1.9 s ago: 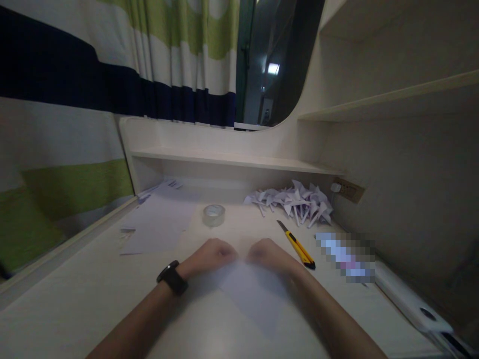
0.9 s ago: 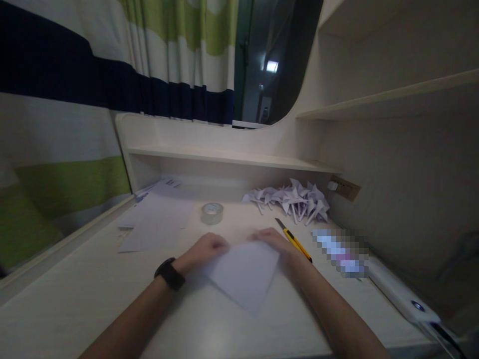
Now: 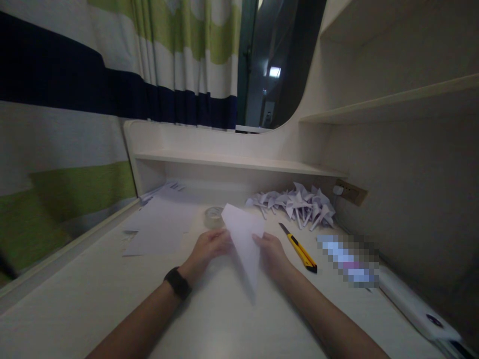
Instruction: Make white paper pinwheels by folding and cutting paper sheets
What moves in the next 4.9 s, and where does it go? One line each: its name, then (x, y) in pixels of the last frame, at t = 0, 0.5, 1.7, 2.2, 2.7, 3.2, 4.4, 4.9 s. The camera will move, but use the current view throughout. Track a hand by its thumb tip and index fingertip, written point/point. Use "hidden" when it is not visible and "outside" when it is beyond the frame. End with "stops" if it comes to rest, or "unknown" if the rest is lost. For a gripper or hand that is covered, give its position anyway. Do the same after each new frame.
folded white paper sheet: (245, 242) (243, 254) (241, 258) (224, 245) (239, 246) (241, 241) (246, 252) (243, 249)
left hand: (231, 235)/(233, 236) (224, 240)/(223, 246) (220, 230)/(224, 229) (227, 230)/(227, 236) (228, 242)/(236, 239) (229, 242)/(235, 241) (241, 253)/(244, 253) (242, 249)/(241, 253)
right hand: (252, 237)/(249, 235) (250, 245)/(250, 248) (249, 247)/(244, 237) (244, 262)/(233, 240) (252, 234)/(240, 253) (255, 250)/(249, 236) (254, 251)/(249, 252) (254, 236)/(252, 241)

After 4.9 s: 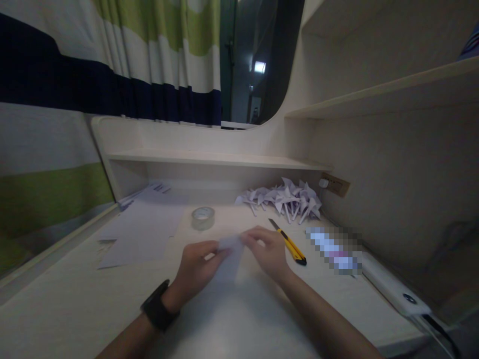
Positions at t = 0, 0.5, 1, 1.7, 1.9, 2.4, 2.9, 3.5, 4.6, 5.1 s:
folded white paper sheet: (231, 249) (222, 264) (221, 272) (220, 269) (218, 266) (220, 247) (221, 247) (218, 247) (214, 258) (213, 261)
left hand: (230, 250)/(229, 254) (231, 243)/(229, 246) (228, 250)/(228, 252) (226, 248)/(225, 250) (225, 246)/(224, 247) (227, 233)/(226, 230) (225, 230)/(224, 228) (225, 231)/(223, 228) (220, 224)/(216, 226) (218, 225)/(212, 228)
right hand: (241, 235)/(239, 240) (229, 232)/(233, 239) (229, 235)/(230, 241) (226, 238)/(229, 247) (226, 238)/(228, 247) (228, 231)/(228, 236) (228, 232)/(228, 237) (228, 237)/(228, 240) (225, 247)/(229, 251) (224, 251)/(226, 255)

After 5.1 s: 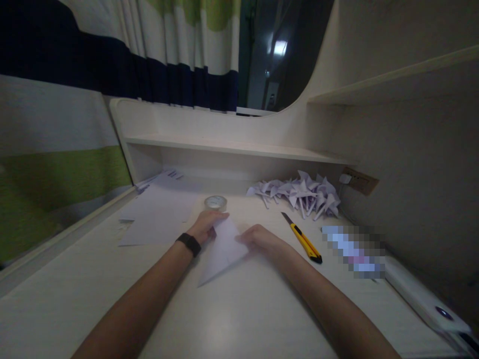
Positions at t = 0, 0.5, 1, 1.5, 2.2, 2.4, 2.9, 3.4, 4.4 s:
folded white paper sheet: (225, 249) (225, 250) (225, 254) (225, 246) (251, 259) (255, 265) (245, 258) (245, 241) (262, 247)
right hand: (236, 241)/(239, 245) (237, 245)/(242, 251) (238, 250)/(244, 252) (258, 255)/(261, 256) (247, 240)/(249, 241) (249, 244)/(247, 244) (257, 241)/(257, 242) (254, 224)/(252, 224) (261, 228)/(262, 227)

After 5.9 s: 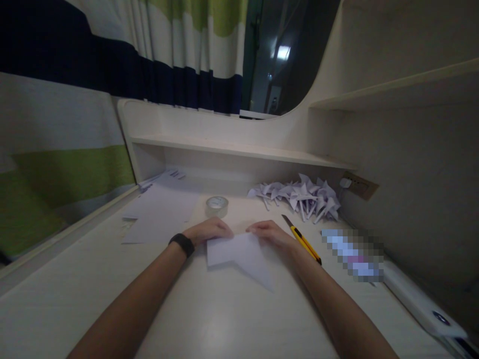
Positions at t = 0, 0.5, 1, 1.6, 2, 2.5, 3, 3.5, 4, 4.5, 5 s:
folded white paper sheet: (239, 252) (247, 255) (259, 243) (246, 273) (237, 269) (238, 238) (253, 273) (251, 276) (244, 266) (240, 252) (236, 248)
yellow utility knife: (303, 241) (303, 241) (303, 241) (303, 241) (303, 241) (309, 246) (309, 245) (294, 234) (280, 233) (274, 244) (274, 249)
left hand: (233, 238)/(230, 244) (239, 241)/(230, 246) (224, 235)/(224, 239) (247, 254)/(242, 259) (236, 251)/(231, 254) (234, 235)/(228, 232) (245, 253)/(239, 255) (252, 265)/(248, 261) (247, 257)/(239, 255) (239, 243)/(230, 244) (234, 240)/(226, 240)
right hand: (252, 233)/(250, 233) (253, 238)/(252, 238) (264, 228)/(265, 229) (254, 249)/(251, 249) (267, 245)/(262, 249) (287, 219)/(287, 222) (297, 237)/(299, 237) (292, 235)/(288, 231) (280, 241)/(273, 228) (270, 244)/(267, 238) (273, 249)/(266, 243)

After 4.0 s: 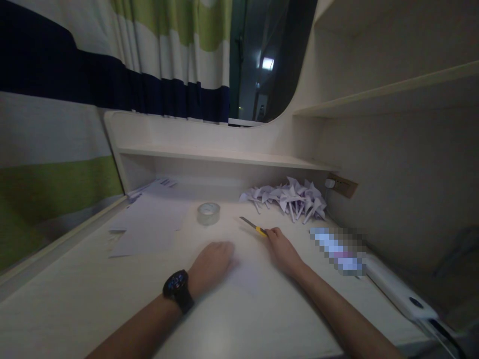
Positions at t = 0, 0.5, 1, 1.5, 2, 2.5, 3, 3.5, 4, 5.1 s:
folded white paper sheet: (236, 269) (232, 256) (228, 252) (228, 251) (227, 251) (228, 252) (228, 252) (228, 253) hidden (228, 253)
yellow utility knife: (266, 234) (261, 244) (260, 249) (262, 256) (261, 259) (260, 259) (260, 258) (259, 259) (259, 259) (260, 264)
left hand: (239, 260)/(231, 259) (230, 247)/(222, 249) (226, 244)/(217, 245) (225, 244)/(217, 245) (224, 244)/(217, 244) (226, 244)/(222, 243) (234, 258)/(239, 245) (234, 259)/(240, 245) unknown
right hand: (271, 243)/(264, 231) (261, 246)/(258, 241) (264, 251)/(257, 246) (259, 255)/(254, 251) (261, 259)/(255, 255) (261, 260)/(255, 257) (254, 260)/(252, 256) (252, 262)/(250, 259) (252, 261)/(252, 262) (252, 262)/(253, 264)

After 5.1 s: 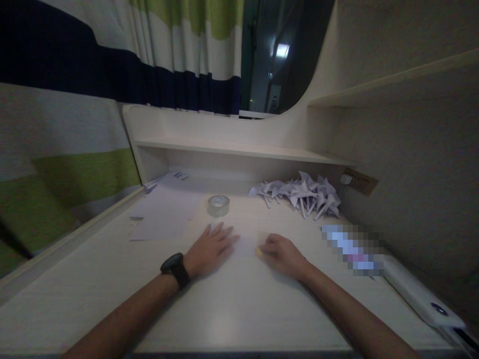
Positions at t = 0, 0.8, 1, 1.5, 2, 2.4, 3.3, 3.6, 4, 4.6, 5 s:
right hand: (261, 255)/(261, 257) (262, 257)/(264, 261) (262, 259)/(263, 262) (262, 259)/(259, 261) (261, 261)/(260, 264) (261, 260)/(258, 262) (259, 261)/(257, 263) (258, 262)/(256, 263) (258, 263)/(258, 266) stops

